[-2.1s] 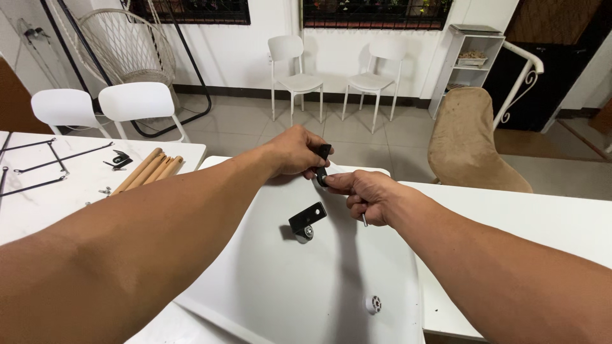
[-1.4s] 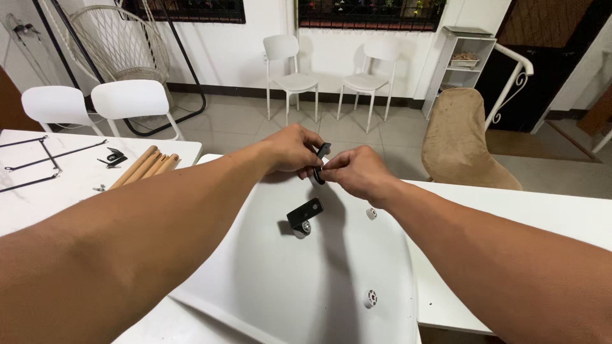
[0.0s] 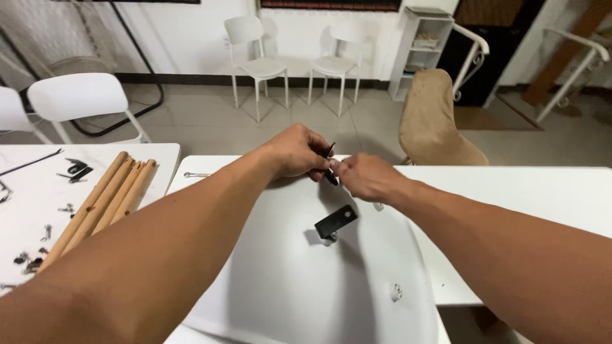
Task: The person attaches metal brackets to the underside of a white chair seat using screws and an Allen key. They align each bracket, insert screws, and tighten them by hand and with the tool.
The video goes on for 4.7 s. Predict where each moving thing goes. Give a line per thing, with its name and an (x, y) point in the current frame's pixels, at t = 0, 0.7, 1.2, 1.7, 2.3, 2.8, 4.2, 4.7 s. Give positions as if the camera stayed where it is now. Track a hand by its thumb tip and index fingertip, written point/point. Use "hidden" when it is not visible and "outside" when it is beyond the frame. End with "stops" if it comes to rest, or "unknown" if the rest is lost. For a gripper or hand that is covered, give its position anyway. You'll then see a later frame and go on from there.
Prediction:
left hand: (328, 164)/(331, 159) (328, 162)/(332, 160) (326, 158)/(330, 155) (326, 155)/(329, 149) (328, 158)/(326, 146) stops
right hand: (336, 167)/(344, 187) (333, 171)/(341, 182) (339, 172)/(341, 178) (336, 169)/(339, 176) (337, 170)/(338, 176) (339, 172)/(337, 171) (391, 170)/(376, 156) (379, 158)/(378, 159)

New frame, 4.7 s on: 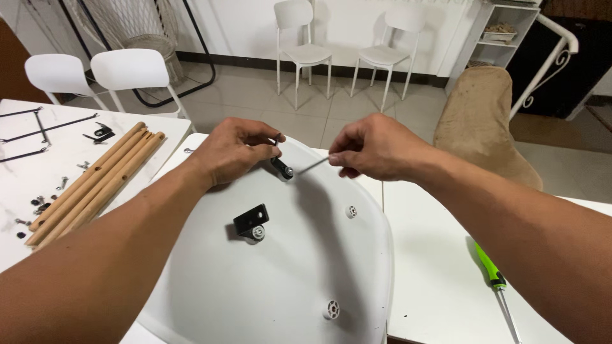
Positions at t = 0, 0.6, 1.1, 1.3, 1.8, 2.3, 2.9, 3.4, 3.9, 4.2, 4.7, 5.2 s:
silver Allen key: (317, 163) (306, 158) stops
right hand: (329, 159)/(334, 160) (321, 152)/(321, 152) (317, 153)/(309, 147) (317, 153)/(315, 151) (318, 169)/(307, 147) (298, 140)/(305, 140) (313, 154)/(318, 142) (312, 146)/(312, 147) (317, 164)/(311, 153) (308, 153)/(304, 143) (311, 152)/(326, 160) (309, 169)/(310, 154)

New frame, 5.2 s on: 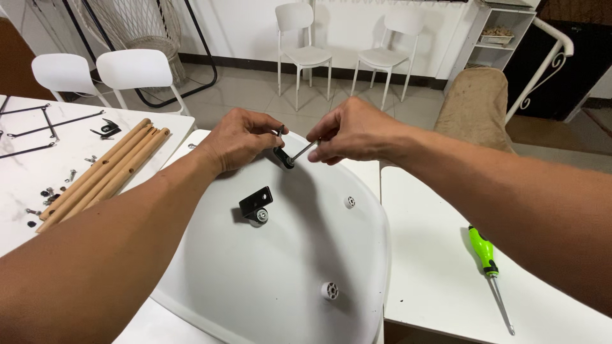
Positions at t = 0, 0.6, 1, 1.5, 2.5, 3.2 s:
right hand: (310, 157)/(311, 144) (310, 141)/(311, 139) (311, 146)/(320, 139) (325, 159)/(322, 146) (302, 140)/(306, 127) (302, 132)/(337, 153)

